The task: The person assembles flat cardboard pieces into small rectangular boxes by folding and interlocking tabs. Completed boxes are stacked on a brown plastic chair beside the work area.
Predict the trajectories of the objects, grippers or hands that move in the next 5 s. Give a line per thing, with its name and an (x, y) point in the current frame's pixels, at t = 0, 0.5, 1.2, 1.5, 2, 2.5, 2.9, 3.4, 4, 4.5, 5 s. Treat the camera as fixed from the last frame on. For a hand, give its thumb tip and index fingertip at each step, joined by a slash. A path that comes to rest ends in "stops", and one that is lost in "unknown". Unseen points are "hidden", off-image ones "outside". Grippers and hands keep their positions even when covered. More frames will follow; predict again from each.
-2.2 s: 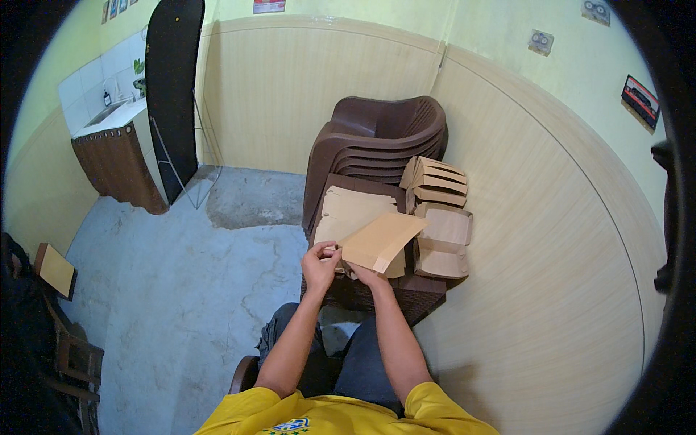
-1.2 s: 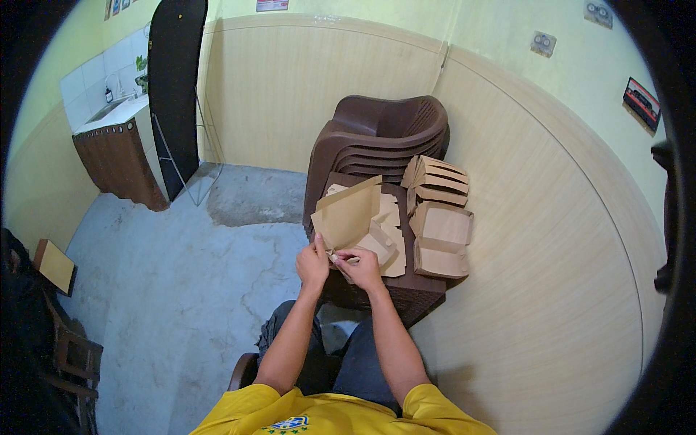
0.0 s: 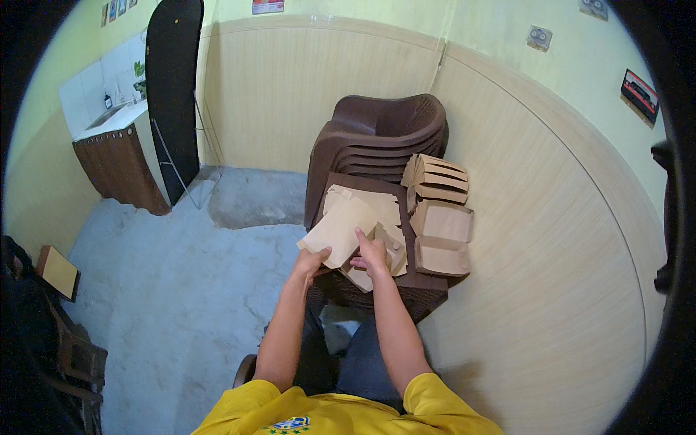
partly folded brown cardboard box: (348, 239) (351, 238) (347, 239) (355, 229) (347, 213) (355, 232) (371, 232) (365, 231) (368, 232) (376, 250) (383, 252)
left hand: (331, 248)/(327, 243) (334, 249)/(333, 242) (333, 265)/(338, 245) (332, 260)/(332, 240) (348, 256)/(340, 240) (351, 256)/(337, 238) (337, 248)/(336, 250) (336, 249)/(338, 254) (340, 253)/(338, 259) (345, 275)/(339, 274) (348, 282)/(343, 280)
right hand: (355, 230)/(358, 242) (361, 233)/(366, 246) (363, 223)/(366, 240) (374, 220)/(373, 236) (353, 227)/(349, 236) (348, 238)/(347, 240) (352, 245)/(351, 245) (343, 259)/(346, 255) (346, 261)/(346, 257) (351, 279)/(352, 276) (351, 289)/(355, 282)

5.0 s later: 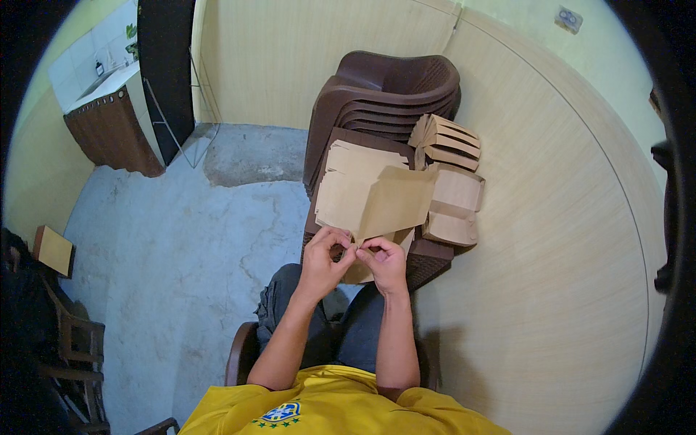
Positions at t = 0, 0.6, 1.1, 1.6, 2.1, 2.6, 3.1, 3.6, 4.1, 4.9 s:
partly folded brown cardboard box: (391, 215) (395, 218) (360, 214) (362, 219) (377, 216) (372, 220) (364, 223) (358, 226) (332, 232) (331, 244)
left hand: (353, 247)/(347, 245) (355, 253)/(352, 238) (318, 237)/(318, 223) (336, 241)/(318, 225) (350, 243)/(334, 230) (352, 252)/(341, 234) (382, 283)/(386, 264) (381, 271)/(382, 253) (367, 237)/(365, 243) (361, 247)/(363, 243)
right hand: (355, 254)/(359, 246) (357, 241)/(358, 240) (412, 236)/(420, 240) (401, 236)/(403, 234) (409, 239)/(413, 235) (395, 244)/(398, 242) (397, 240)/(401, 245) (391, 242)/(395, 238) (372, 253)/(374, 246) (370, 250)/(375, 244)

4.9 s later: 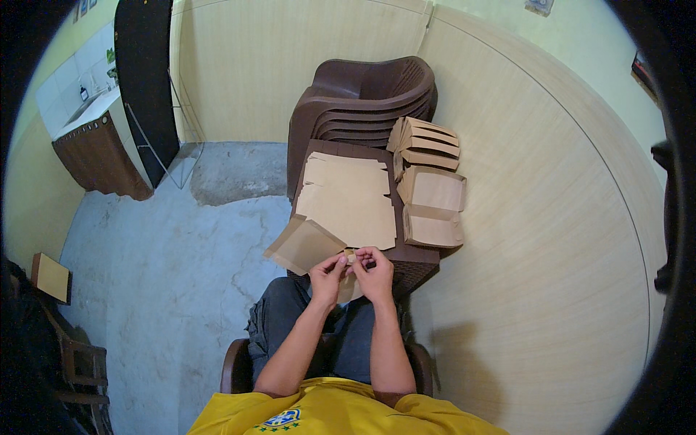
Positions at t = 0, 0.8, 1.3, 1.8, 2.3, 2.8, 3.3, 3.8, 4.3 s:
partly folded brown cardboard box: (313, 257) (315, 241) (333, 237) (345, 271) (354, 263) (341, 265) (365, 301) (345, 288) (353, 298)
left hand: (343, 257)/(346, 254) (354, 259)/(353, 253) (351, 289)/(361, 271) (345, 260)/(349, 245) (379, 260)/(373, 234) (384, 280)/(389, 265) (363, 257)/(367, 256) (367, 271)/(365, 265) (367, 276)/(364, 272)
right hand: (353, 260)/(358, 254) (356, 263)/(355, 255) (374, 251)/(368, 247) (377, 264)/(376, 249) (366, 284)/(368, 254) (400, 259)/(396, 259) (374, 283)/(377, 267) (381, 272)/(383, 271) (377, 271)/(379, 270)

